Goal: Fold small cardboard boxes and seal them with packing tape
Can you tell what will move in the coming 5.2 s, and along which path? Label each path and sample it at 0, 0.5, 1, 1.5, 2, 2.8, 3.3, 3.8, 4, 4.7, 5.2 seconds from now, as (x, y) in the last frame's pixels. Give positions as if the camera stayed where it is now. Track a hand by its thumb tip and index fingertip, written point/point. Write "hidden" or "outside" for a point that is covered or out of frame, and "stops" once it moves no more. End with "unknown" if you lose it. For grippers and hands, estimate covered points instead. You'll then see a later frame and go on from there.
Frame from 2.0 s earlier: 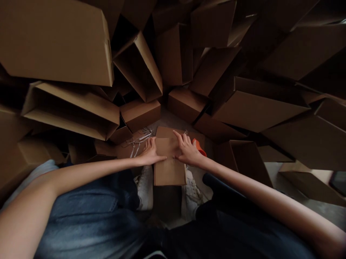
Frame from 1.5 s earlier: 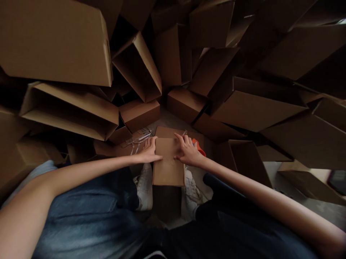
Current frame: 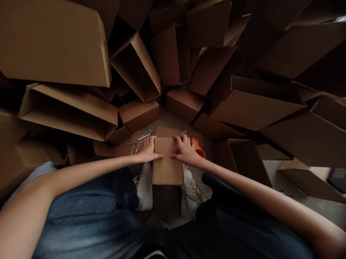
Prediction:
left hand: (162, 156)/(158, 139) (161, 157)/(157, 139) (161, 160)/(158, 138) (161, 159)/(157, 138) (164, 160)/(157, 138) (164, 160)/(157, 138) (164, 160)/(158, 138) (162, 161)/(157, 138) (162, 160)/(157, 138) (166, 169)/(152, 140) (167, 170)/(152, 140)
right hand: (172, 156)/(172, 139) (174, 155)/(172, 138) (172, 158)/(171, 137) (174, 160)/(171, 136) (171, 163)/(171, 134) (173, 163)/(171, 134) (172, 165)/(171, 132) stops

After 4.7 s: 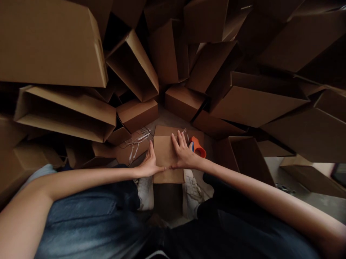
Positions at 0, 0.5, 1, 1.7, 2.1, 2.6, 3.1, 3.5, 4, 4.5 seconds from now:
left hand: (166, 169)/(151, 140) (166, 170)/(151, 140) (168, 172)/(151, 140) (168, 172)/(151, 140) (168, 171)/(152, 140) (168, 174)/(153, 139) (168, 175)/(163, 139) (167, 179)/(168, 145) (165, 164)/(169, 145) (166, 160)/(168, 148)
right hand: (170, 169)/(171, 132) (170, 167)/(172, 131) (169, 171)/(172, 132) (171, 171)/(172, 135) (172, 162)/(173, 135) (171, 162)/(173, 136) (170, 162)/(172, 136) (171, 161)/(172, 136) stops

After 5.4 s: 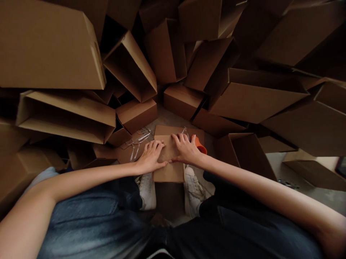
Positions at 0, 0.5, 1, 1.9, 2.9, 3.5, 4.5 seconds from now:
left hand: (166, 162)/(167, 147) (163, 158)/(166, 146) (164, 161)/(167, 146) (169, 159)/(163, 136) (168, 167)/(162, 134) (167, 165)/(159, 134) (168, 164)/(159, 134)
right hand: (170, 159)/(171, 136) (170, 158)/(172, 135) (170, 158)/(171, 135) (169, 152)/(170, 136) (167, 172)/(162, 138) (166, 176)/(160, 142) (173, 176)/(157, 144)

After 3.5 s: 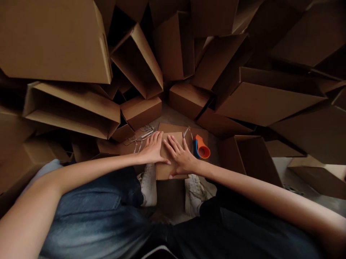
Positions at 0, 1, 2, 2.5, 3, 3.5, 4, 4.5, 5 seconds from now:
right hand: (169, 174)/(164, 141) (176, 175)/(161, 142) (174, 175)/(159, 142) (173, 173)/(158, 139) (173, 168)/(158, 137) (169, 161)/(159, 135) (170, 167)/(158, 137) (169, 162)/(159, 136) (173, 170)/(159, 139)

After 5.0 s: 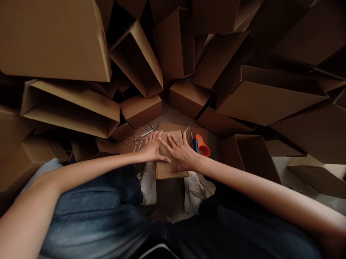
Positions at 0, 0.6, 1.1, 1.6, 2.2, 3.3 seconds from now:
small brown cardboard box: (171, 155) (171, 155) (171, 155) (171, 154) (168, 156) (184, 154)
left hand: (171, 161)/(164, 130) (171, 162)/(163, 130) (171, 161)/(163, 130) (170, 156)/(164, 131) (162, 150)/(158, 136) (155, 188)/(162, 175)
right hand: (173, 169)/(159, 138) (170, 161)/(159, 135) (174, 168)/(159, 138) (171, 165)/(158, 137) (183, 138)/(184, 123) (197, 148)/(185, 154)

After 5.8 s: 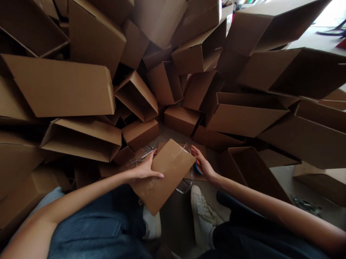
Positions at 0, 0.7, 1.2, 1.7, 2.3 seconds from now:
small brown cardboard box: (163, 175) (168, 173) (172, 165) (171, 171) (169, 171)
left hand: (164, 177)/(158, 147) (153, 165)/(153, 160) (155, 165)/(150, 161) (153, 174)/(147, 168) (155, 198)/(165, 177)
right hand: (194, 152)/(190, 145) (187, 163)/(190, 165) (190, 167)/(196, 166) (188, 174)/(193, 161) (185, 198)/(173, 175)

